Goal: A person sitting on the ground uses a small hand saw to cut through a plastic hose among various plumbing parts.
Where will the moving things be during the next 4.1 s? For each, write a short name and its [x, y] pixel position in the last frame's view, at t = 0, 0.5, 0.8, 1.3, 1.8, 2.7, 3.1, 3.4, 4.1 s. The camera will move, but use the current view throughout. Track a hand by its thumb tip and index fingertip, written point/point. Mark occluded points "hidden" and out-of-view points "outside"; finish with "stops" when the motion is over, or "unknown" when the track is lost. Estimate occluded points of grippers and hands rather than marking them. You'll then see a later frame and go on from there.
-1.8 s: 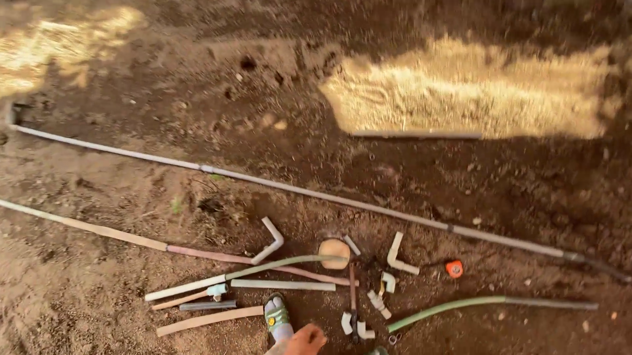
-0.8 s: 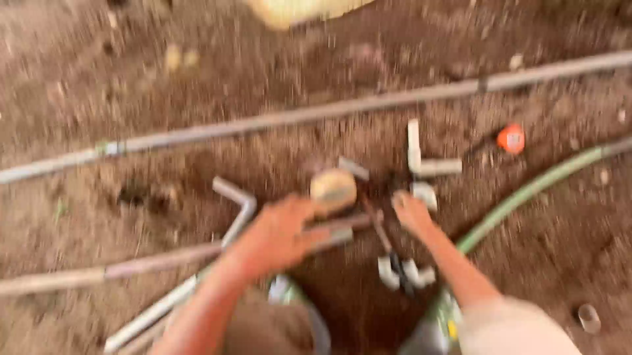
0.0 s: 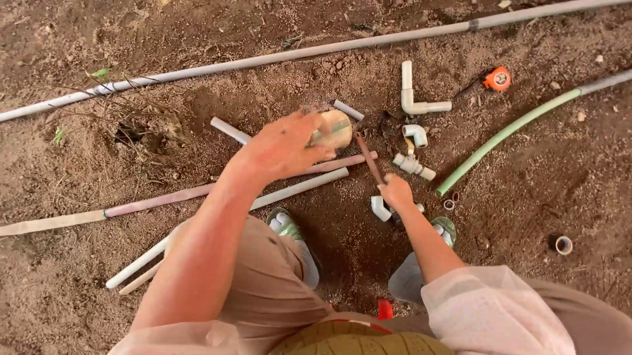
green hose with white pipe end: [158, 250] [158, 250] [158, 250] [158, 250] [161, 303] [182, 211] [187, 220] [180, 215] [181, 215]
small hand saw blade: [377, 174] [368, 169] [365, 157] [359, 138] [351, 146] [377, 174] [332, 258] [304, 256] [288, 275]
left hand: [329, 149]/[322, 132] [322, 197]/[318, 169] [308, 218]/[301, 184] [332, 207]/[323, 183] [342, 173]/[345, 165] [298, 122]/[299, 116] [304, 118]/[291, 101] [301, 112]/[295, 96] [297, 110]/[296, 109]
right hand: [381, 186]/[387, 180] [381, 187]/[384, 184] [399, 138]/[407, 138] [370, 112]/[375, 116] [358, 118]/[361, 115] [375, 131]/[406, 105] [359, 167]/[357, 143] [350, 179]/[348, 155] [341, 185]/[338, 162]

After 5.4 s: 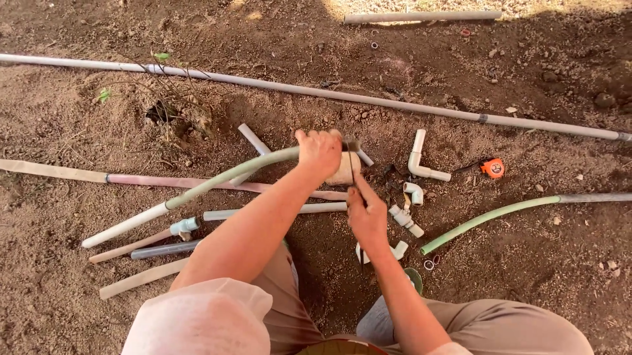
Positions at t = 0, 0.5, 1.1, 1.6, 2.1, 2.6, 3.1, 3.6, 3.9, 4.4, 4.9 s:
green hose with white pipe end: [219, 180] [223, 182] [225, 183] [223, 181] [222, 174] [220, 166] [219, 167] [223, 166] [229, 177] [227, 182] [231, 184]
small hand saw blade: [354, 177] [358, 170] [361, 171] [362, 176] [358, 180] [356, 185] [356, 183] [360, 183] [372, 165] stops
left hand: [330, 141]/[328, 145] [339, 143]/[335, 152] [338, 150]/[338, 150] [336, 148]/[338, 146] [336, 141]/[334, 137] [330, 131]/[329, 132] [328, 128]/[326, 125] [332, 127]/[332, 128] [345, 145]/[343, 147] [342, 146]/[340, 148] [346, 151]/[341, 150]
right hand: [354, 191]/[356, 172] [358, 184]/[361, 165] [364, 179]/[366, 162] [364, 191]/[365, 174] [361, 197]/[363, 179] [358, 205]/[360, 186] [356, 200]/[360, 183] [362, 199]/[364, 182] [371, 180]/[373, 164] stops

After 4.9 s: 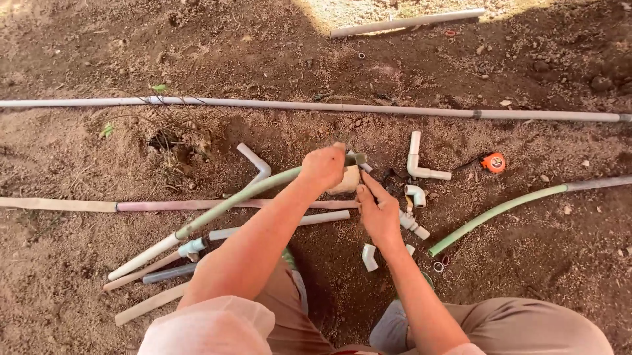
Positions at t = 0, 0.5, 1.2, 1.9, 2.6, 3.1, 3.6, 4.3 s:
small hand saw blade: [360, 174] [356, 174] [358, 188] [357, 179] [360, 190] stops
left hand: [337, 161]/[333, 160] [328, 150]/[328, 152] [327, 148]/[326, 151] [332, 164]/[331, 155] [342, 150]/[333, 148] [346, 152]/[335, 149] [336, 159]/[331, 149] [344, 171]/[338, 158]
right hand: [365, 190]/[364, 174] [360, 187]/[359, 173] [361, 200]/[360, 189] [360, 191]/[358, 179] [363, 202]/[364, 190] stops

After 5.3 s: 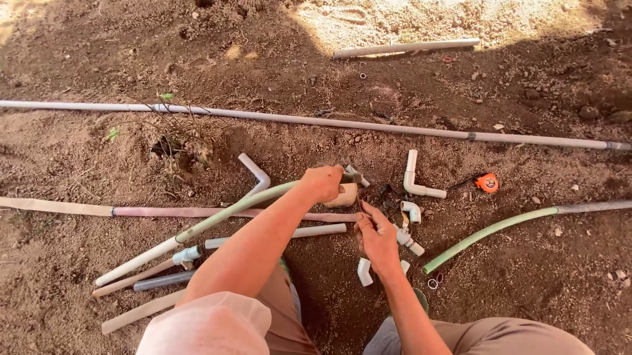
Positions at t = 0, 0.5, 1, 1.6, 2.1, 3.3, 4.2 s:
left hand: [344, 188]/[336, 176] [349, 198]/[339, 186] [348, 197]/[340, 186] [348, 197]/[340, 186] [345, 194]/[340, 188] [342, 174]/[331, 165] [345, 180]/[336, 168]

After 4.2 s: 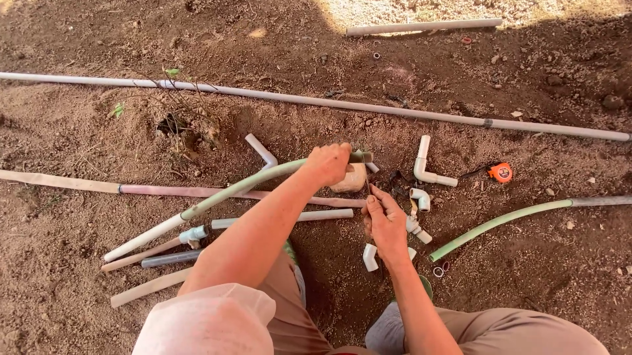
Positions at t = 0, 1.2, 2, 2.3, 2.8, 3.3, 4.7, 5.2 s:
small hand saw blade: [369, 187] [366, 192] [369, 190] [369, 194] [367, 195] [367, 195] [359, 197] [362, 196]
left hand: [351, 168]/[342, 155] [343, 151]/[337, 141] [351, 173]/[345, 165] [346, 177]/[345, 170] [348, 180]/[345, 170] [342, 178]/[340, 173] [333, 161]/[328, 157] [331, 153]/[327, 150]
right hand: [373, 197]/[370, 186] [370, 206]/[368, 194] [371, 201]/[369, 191] [371, 205]/[369, 194] [370, 206]/[368, 196] [369, 208]/[369, 197] [362, 211]/[361, 200] [366, 210]/[364, 200]

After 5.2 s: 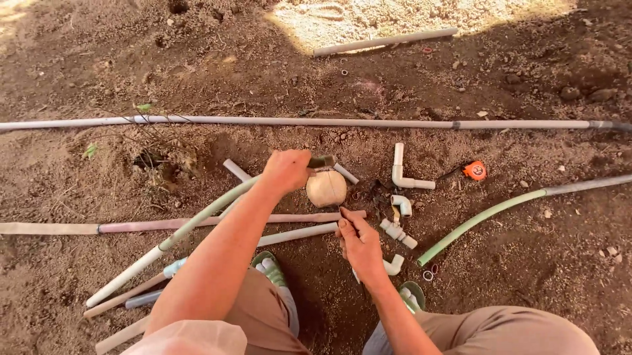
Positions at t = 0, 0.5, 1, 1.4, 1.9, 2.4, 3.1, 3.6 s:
green hose with white pipe end: [207, 212] [211, 211] [211, 210] [214, 219] [216, 223] [215, 223] [210, 214] [210, 207]
left hand: [307, 168]/[303, 166] [312, 170]/[307, 171] [317, 174]/[310, 170] [320, 184]/[316, 182] [322, 189]/[319, 183] [322, 190]/[319, 186] [314, 176]/[307, 171] [308, 167]/[305, 164]

